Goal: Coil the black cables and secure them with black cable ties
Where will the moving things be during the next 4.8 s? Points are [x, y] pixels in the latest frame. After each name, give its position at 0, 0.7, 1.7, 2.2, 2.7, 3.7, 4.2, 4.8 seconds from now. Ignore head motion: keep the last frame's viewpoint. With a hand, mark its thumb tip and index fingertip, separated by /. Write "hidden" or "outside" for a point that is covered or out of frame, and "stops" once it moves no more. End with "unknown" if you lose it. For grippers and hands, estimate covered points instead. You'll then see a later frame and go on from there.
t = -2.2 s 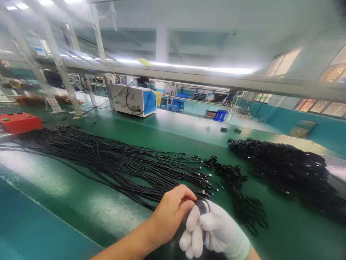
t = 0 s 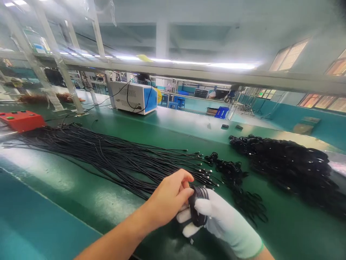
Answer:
black cable: [199, 204] [198, 206] [202, 200] [201, 203] [253, 181] [227, 189] [215, 187] [201, 198]
black cable tie: hidden hidden hidden hidden hidden [211, 186] [208, 199] [204, 214]
left hand: [189, 191]/[195, 186] [190, 196]/[191, 197] [188, 190]/[194, 186] [189, 195]/[195, 196] [205, 184]/[205, 187] [208, 183]/[204, 192] unknown
right hand: [194, 205]/[182, 200] [191, 210]/[183, 209] [197, 196]/[189, 196] [194, 207]/[189, 205] [247, 174]/[237, 170] [227, 193]/[212, 182] [212, 202]/[205, 185] [190, 204]/[189, 182]

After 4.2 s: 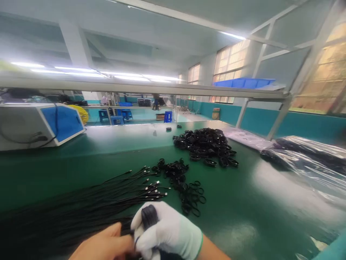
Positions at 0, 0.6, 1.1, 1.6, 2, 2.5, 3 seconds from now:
black cable: [150, 219] [143, 242] [153, 230] [148, 238] [140, 228] [133, 236] [134, 238]
black cable tie: [146, 241] outside [138, 244] [142, 244] hidden hidden hidden
right hand: [143, 249]/[140, 224] outside/[129, 226] [153, 258]/[143, 228] outside/[128, 244] [130, 245]/[134, 214] [128, 259]/[125, 237] outside/[124, 233]

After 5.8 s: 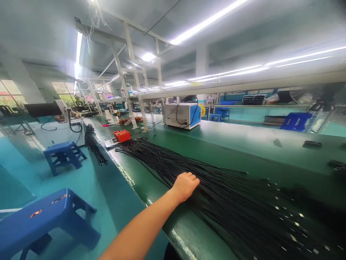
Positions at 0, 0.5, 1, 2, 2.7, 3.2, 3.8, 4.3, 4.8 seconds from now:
black cable: hidden hidden hidden [284, 246] [287, 217] [323, 254] [325, 250] outside outside
left hand: [195, 185]/[196, 187] [181, 181]/[183, 184] [207, 200]/[206, 203] [283, 238]/[282, 250] [249, 207]/[248, 214] [307, 236]/[300, 242] [255, 221]/[254, 230] [299, 250]/[290, 243] [251, 214]/[253, 224]

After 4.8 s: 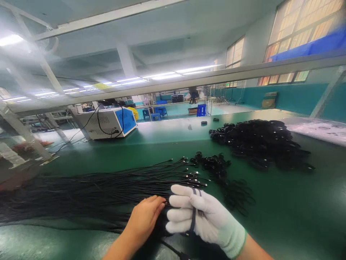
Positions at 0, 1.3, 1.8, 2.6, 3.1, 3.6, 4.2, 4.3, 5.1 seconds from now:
black cable: [194, 213] [186, 223] [182, 223] [178, 241] [178, 246] [179, 239] [182, 235] [181, 233] [186, 238]
left hand: [165, 206]/[169, 212] [181, 233]/[176, 234] [170, 214]/[175, 222] [175, 230]/[169, 224] [176, 229]/[181, 215] [159, 212]/[171, 207] [173, 220]/[176, 220] [172, 219]/[176, 219] [180, 231]/[187, 227]
right hand: [198, 200]/[186, 197] [177, 221]/[173, 218] [181, 211]/[174, 205] [173, 235]/[168, 232] [170, 236]/[168, 237] [174, 233]/[167, 235] [180, 236]/[166, 244] [179, 234]/[167, 246] outside

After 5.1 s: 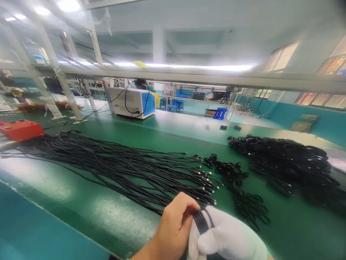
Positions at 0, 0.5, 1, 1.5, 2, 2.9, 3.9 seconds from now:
black cable: [202, 223] [199, 234] [193, 218] [194, 210] [194, 206] [195, 204] [256, 175]
left hand: [194, 215]/[202, 214] [192, 214]/[205, 219] [186, 203]/[200, 209] [185, 195]/[191, 197] [184, 197]/[189, 196] [184, 201]/[187, 199] [199, 179]/[199, 184]
right hand: [201, 248]/[192, 259] [199, 231]/[188, 259] [184, 249]/[176, 188] [191, 211]/[180, 204] [188, 209]/[181, 205] [190, 199]/[184, 199] [252, 166]/[243, 162]

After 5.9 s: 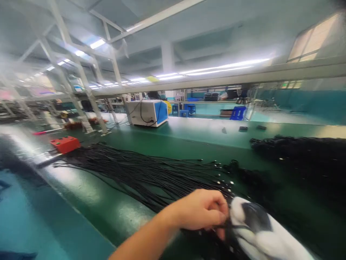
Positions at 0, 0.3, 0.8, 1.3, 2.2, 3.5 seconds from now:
black cable: [256, 219] [240, 203] [218, 211] [237, 214] [219, 200] [220, 210]
black cable tie: [231, 227] [228, 228] [223, 230] [221, 209] hidden [218, 207]
left hand: [230, 233]/[230, 226] [213, 231]/[221, 217] [217, 235]/[219, 211] [217, 209]/[212, 201] [213, 189]/[214, 185] [210, 204]/[218, 190]
right hand: [259, 240]/[238, 222] [227, 210]/[220, 190] [209, 216]/[206, 188] [241, 237]/[223, 205] [215, 212]/[209, 189] [225, 198]/[206, 206]

